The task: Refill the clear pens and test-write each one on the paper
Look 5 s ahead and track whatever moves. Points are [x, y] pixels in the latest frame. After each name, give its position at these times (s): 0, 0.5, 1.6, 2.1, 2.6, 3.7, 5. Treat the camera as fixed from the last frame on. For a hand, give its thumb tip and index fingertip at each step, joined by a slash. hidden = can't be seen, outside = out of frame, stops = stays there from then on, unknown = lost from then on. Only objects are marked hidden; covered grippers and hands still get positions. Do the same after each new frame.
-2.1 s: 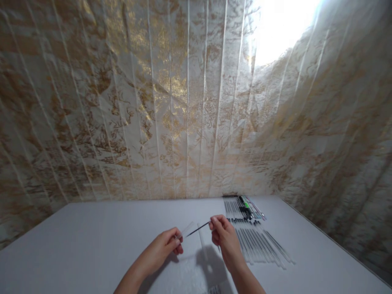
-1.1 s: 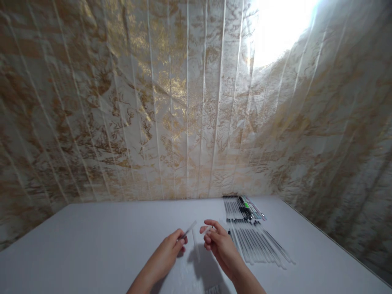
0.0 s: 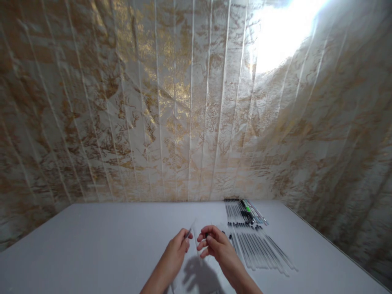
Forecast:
clear pen barrel: [187, 234] [191, 236] [183, 235] [187, 240] [191, 239] [194, 239] [198, 240]
left hand: [191, 238]/[192, 242] [191, 238]/[194, 245] [183, 238]/[185, 243] [187, 242]/[187, 249] [189, 243]/[190, 250] [193, 245]/[197, 249] [194, 246]/[198, 250]
right hand: [204, 235]/[203, 234] [209, 229]/[213, 231] outside unknown

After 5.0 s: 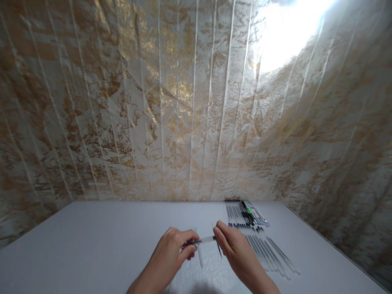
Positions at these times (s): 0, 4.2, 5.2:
clear pen barrel: [199, 241] [253, 285] [235, 264]
small black pen end plug: [215, 238] [278, 292] [262, 262]
left hand: [195, 247]/[199, 251] outside/[204, 293] [196, 268]/[193, 267]
right hand: [213, 227]/[221, 244] [232, 277]/[231, 282] [218, 266]/[216, 271]

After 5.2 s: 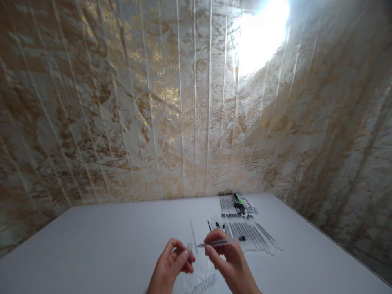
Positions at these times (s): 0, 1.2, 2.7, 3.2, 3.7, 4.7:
clear pen barrel: [220, 243] [227, 213] hidden hidden hidden hidden
clear pen barrel: [194, 236] [194, 236] [189, 235] [181, 229] [185, 228] [161, 229]
black ink refill: [210, 229] [210, 229] [211, 228] [207, 208] [203, 207] [172, 223]
left hand: [188, 249]/[187, 251] [207, 237]/[209, 242] [187, 239]/[188, 237] [181, 236]/[180, 236] [183, 236]/[183, 236] [164, 231]/[169, 229]
right hand: [206, 245]/[205, 250] [222, 217]/[220, 219] [213, 236]/[213, 235] [202, 217]/[202, 218] [199, 214]/[199, 216] [194, 239]/[192, 236]

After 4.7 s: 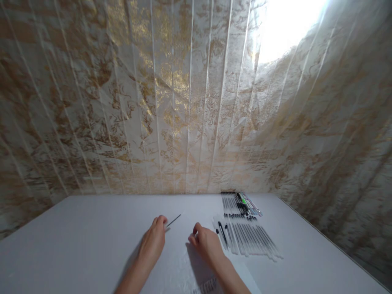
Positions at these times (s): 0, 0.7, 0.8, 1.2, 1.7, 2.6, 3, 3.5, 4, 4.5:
clear pen barrel: [162, 225] [188, 221] [190, 220] [190, 224] [191, 223] [194, 226] stops
black ink refill: [173, 220] [203, 215] [214, 206] [204, 214] hidden hidden hidden hidden hidden hidden
small black pen end plug: [217, 231] [217, 231] [217, 231] [217, 231] [218, 229] [206, 219] [206, 222] stops
left hand: [164, 228]/[169, 226] [193, 226]/[193, 229] [191, 223]/[192, 229] [193, 223]/[195, 231] [195, 224]/[195, 234] [195, 229]/[195, 239] [196, 231]/[196, 241] [194, 229]/[192, 238] [195, 230]/[196, 238] [194, 230]/[196, 239]
right hand: [195, 238]/[193, 234] [214, 202]/[211, 210] [224, 197]/[220, 204] [215, 201]/[211, 207] [224, 233]/[217, 229] [207, 222]/[203, 221] [206, 220]/[206, 228] [204, 214]/[210, 227] [204, 214]/[210, 229] [205, 214]/[210, 231]

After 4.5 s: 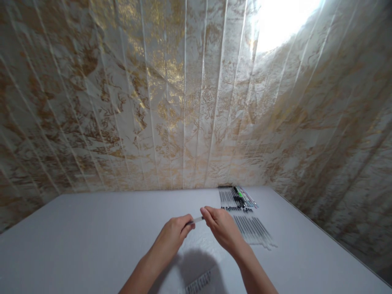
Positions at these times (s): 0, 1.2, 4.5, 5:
clear pen barrel: [194, 221] [214, 205] [240, 262] [226, 267]
small black pen end plug: [203, 217] [226, 196] [265, 265] [248, 264]
left hand: [191, 225]/[193, 233] [208, 217]/[210, 214] unknown
right hand: [202, 209]/[207, 225] [216, 196]/[218, 201] [218, 259]/[216, 262] [207, 273]/[210, 275]

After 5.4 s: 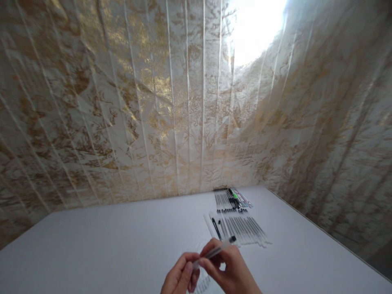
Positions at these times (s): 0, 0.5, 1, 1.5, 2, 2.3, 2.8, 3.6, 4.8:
clear pen barrel: [214, 252] [235, 204] [265, 220] hidden hidden hidden hidden hidden hidden
clear pen barrel: [209, 228] [209, 228] [192, 231] [178, 234] [182, 233] [182, 232] [185, 229] [183, 222] [185, 228]
black ink refill: [217, 229] [217, 229] [217, 229] [217, 229] [214, 224] [202, 224] [199, 213] [182, 221] hidden
small black pen end plug: [233, 239] [244, 193] [258, 208] hidden hidden hidden hidden hidden hidden
small black pen end plug: [219, 222] [219, 222] [219, 222] [219, 222] hidden hidden hidden [214, 220] [197, 219]
right hand: [200, 258]/[202, 264] [228, 213]/[227, 216] [272, 227]/[267, 224] [228, 225]/[227, 226] [219, 228]/[217, 226] [209, 227]/[207, 229] [199, 212]/[202, 214] [217, 222]/[214, 220] [200, 221]/[196, 221]

